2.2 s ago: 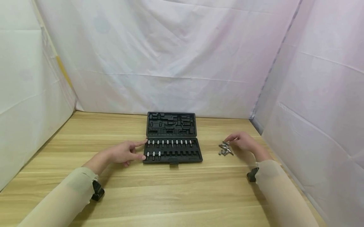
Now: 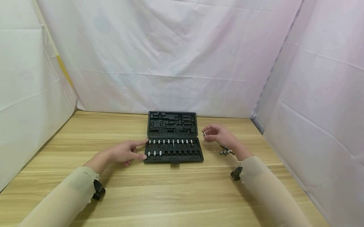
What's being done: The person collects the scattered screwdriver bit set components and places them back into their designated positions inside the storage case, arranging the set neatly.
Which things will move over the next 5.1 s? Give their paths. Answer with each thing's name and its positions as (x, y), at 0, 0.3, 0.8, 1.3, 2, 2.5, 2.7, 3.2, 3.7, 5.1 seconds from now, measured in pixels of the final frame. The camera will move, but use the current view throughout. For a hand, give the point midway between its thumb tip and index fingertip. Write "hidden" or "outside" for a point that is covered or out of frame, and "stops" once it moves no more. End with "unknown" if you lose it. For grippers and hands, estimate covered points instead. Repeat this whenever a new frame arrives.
silver screwdriver bit socket: (204, 134) (201, 135) (198, 139) (196, 142) stops
right hand: (205, 135) (201, 135) (198, 140) (196, 142) (196, 141) (196, 141) (196, 141) (195, 141) (198, 140) (226, 143)

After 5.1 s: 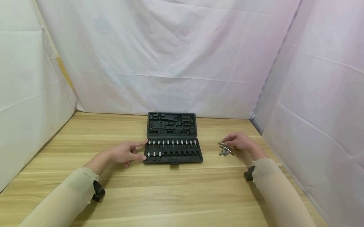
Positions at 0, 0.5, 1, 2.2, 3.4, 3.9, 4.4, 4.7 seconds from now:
silver screwdriver bit socket: (222, 144) (219, 138) (201, 136) (166, 153) stops
right hand: (225, 144) (221, 139) (203, 135) (165, 151) (163, 152) stops

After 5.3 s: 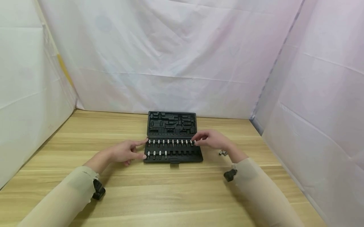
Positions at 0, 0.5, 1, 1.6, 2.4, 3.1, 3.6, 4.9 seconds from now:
silver screwdriver bit socket: (223, 147) (223, 147) (223, 147) (219, 140) (196, 140) (178, 148) (172, 152) (172, 154)
right hand: (193, 143) (221, 145) (224, 148) (221, 142) (194, 139) (177, 147) (172, 151) (167, 150)

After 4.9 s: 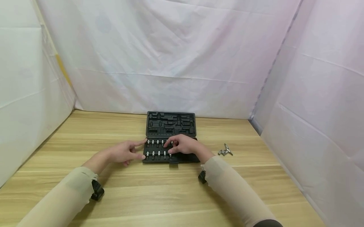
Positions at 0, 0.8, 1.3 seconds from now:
right hand: (166, 150) (166, 150) (173, 147)

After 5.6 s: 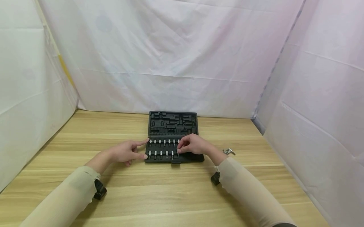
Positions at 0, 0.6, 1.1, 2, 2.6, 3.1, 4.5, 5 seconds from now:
silver screwdriver bit socket: (232, 152) (232, 152) (232, 152) (232, 152) (232, 152) (231, 151) (218, 139) (203, 142)
right hand: (178, 152) (176, 150) (174, 151) (178, 149) (218, 142) (232, 151) (218, 140) (203, 143)

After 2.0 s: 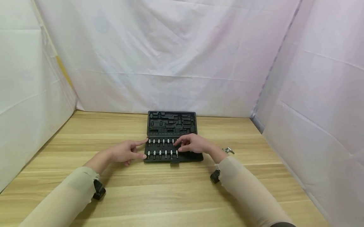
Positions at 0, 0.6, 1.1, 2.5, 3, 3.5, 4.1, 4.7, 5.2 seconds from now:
silver screwdriver bit socket: (231, 151) (231, 151) (230, 150) (217, 138) (202, 141) (194, 143) (187, 147) (182, 150) (183, 152)
right hand: (177, 149) (217, 141) (231, 150) (217, 139) (202, 142) (194, 143) (186, 148) (182, 150) (182, 152)

